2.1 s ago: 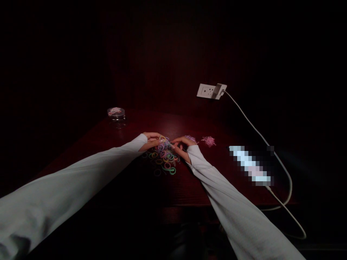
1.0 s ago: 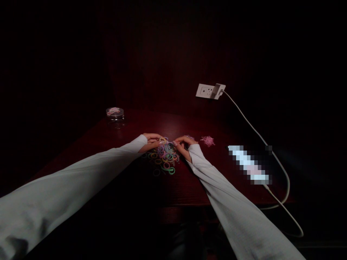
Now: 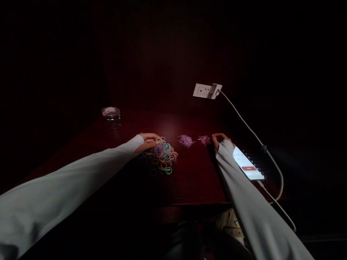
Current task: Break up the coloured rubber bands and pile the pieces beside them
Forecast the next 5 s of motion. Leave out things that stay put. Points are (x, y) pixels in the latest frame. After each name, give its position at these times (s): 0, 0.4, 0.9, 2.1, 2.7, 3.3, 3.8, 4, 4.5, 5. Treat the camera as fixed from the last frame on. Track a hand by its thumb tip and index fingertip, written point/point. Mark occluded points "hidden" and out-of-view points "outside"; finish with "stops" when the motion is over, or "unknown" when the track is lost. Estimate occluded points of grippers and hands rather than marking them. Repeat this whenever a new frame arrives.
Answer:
left hand: (162, 142)/(162, 142) (161, 139)/(162, 141) (156, 138)/(162, 130) (140, 164)/(156, 135) (155, 159)/(163, 137) (162, 163)/(165, 148) (161, 158)/(162, 146) (159, 151)/(160, 149) (158, 146)/(160, 148) (168, 193)/(185, 189)
right hand: (211, 134)/(212, 137) (199, 136)/(198, 136) (174, 146)/(170, 145) (164, 164)/(161, 147) (163, 162)/(160, 146) (166, 157)/(166, 152) (169, 149)/(169, 150) (168, 147)/(169, 150) (168, 145)/(167, 148) (172, 140)/(168, 146)

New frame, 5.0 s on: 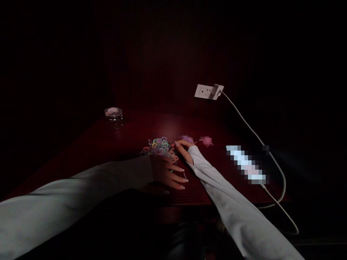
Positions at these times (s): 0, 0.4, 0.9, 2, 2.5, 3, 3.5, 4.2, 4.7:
left hand: (169, 193)/(186, 190) (170, 202)/(185, 187) (171, 183)/(184, 187) (162, 143)/(164, 142) (168, 156)/(170, 138) (165, 150)/(168, 144) (168, 159)/(163, 154) (163, 147)/(161, 150) (164, 149)/(162, 149)
right hand: (173, 141)/(170, 147) (172, 145)/(170, 148) (170, 148)/(168, 148) (169, 147)/(170, 146) (165, 147)/(166, 145) (165, 147)/(168, 141) (165, 147)/(167, 142) (166, 148)/(164, 145) (174, 140)/(174, 142)

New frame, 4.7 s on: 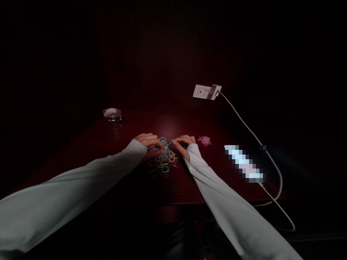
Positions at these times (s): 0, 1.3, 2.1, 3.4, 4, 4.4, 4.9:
left hand: (163, 149)/(161, 149) (158, 152)/(155, 147) (155, 140)/(153, 142) (156, 155)/(151, 149) (150, 146)/(141, 147) (148, 161)/(148, 157) (149, 162)/(145, 162)
right hand: (173, 140)/(172, 142) (164, 157)/(161, 150) (167, 155)/(166, 157) stops

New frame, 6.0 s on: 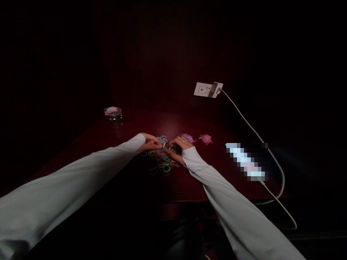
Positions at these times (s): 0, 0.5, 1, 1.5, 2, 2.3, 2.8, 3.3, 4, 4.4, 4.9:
pink rubber band: hidden hidden (165, 147) (168, 142) (167, 144) (167, 145) (177, 136) (208, 136) hidden hidden hidden
left hand: (161, 148)/(160, 148) (161, 146)/(159, 146) (163, 148)/(162, 148) (164, 148)/(164, 142) (164, 149)/(165, 142) (163, 146)/(163, 146) (162, 148)/(162, 147) (159, 146)/(159, 146) (160, 143)/(154, 146) (156, 139)/(144, 144) (148, 141)/(141, 143)
right hand: (166, 150)/(166, 146) (168, 146)/(170, 150) (164, 150)/(165, 148) (169, 141)/(170, 144) (167, 145)/(167, 147) (166, 145)/(167, 148) (180, 136)/(179, 138) (208, 135)/(209, 135) (208, 131)/(204, 138) (197, 135)/(196, 142) (197, 135)/(195, 141)

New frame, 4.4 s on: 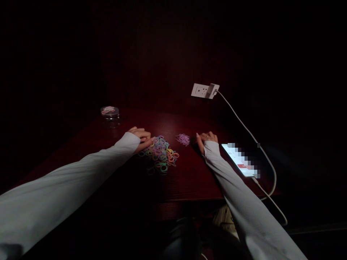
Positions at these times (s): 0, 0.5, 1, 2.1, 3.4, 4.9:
left hand: (153, 138)/(142, 143) (145, 141)/(138, 143) (152, 146)/(152, 145) (152, 138)/(151, 139) (162, 142)/(157, 137) (161, 142)/(157, 141)
right hand: (194, 135)/(193, 142) (194, 135)/(192, 141) (174, 143)/(171, 142) (163, 151)/(160, 151) (158, 143)/(159, 140) (166, 136)/(166, 138)

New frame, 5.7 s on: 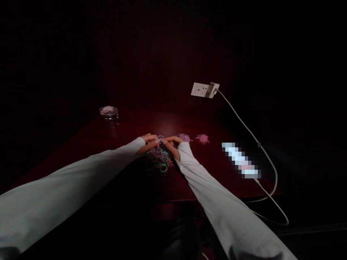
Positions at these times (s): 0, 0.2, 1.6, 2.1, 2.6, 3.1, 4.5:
purple rubber band: (161, 139) (164, 136) (179, 133) hidden hidden hidden hidden
left hand: (159, 142)/(156, 149) (158, 140)/(154, 147) (158, 141)/(157, 146) (157, 139)/(156, 145) (144, 131)/(149, 134) (132, 126)/(138, 127) (160, 144)/(159, 141)
right hand: (161, 141)/(160, 141) (166, 135)/(164, 133) (180, 131)/(180, 136) (192, 129)/(190, 135) (170, 139)/(168, 137) (167, 142)/(163, 145) (160, 142)/(160, 145)

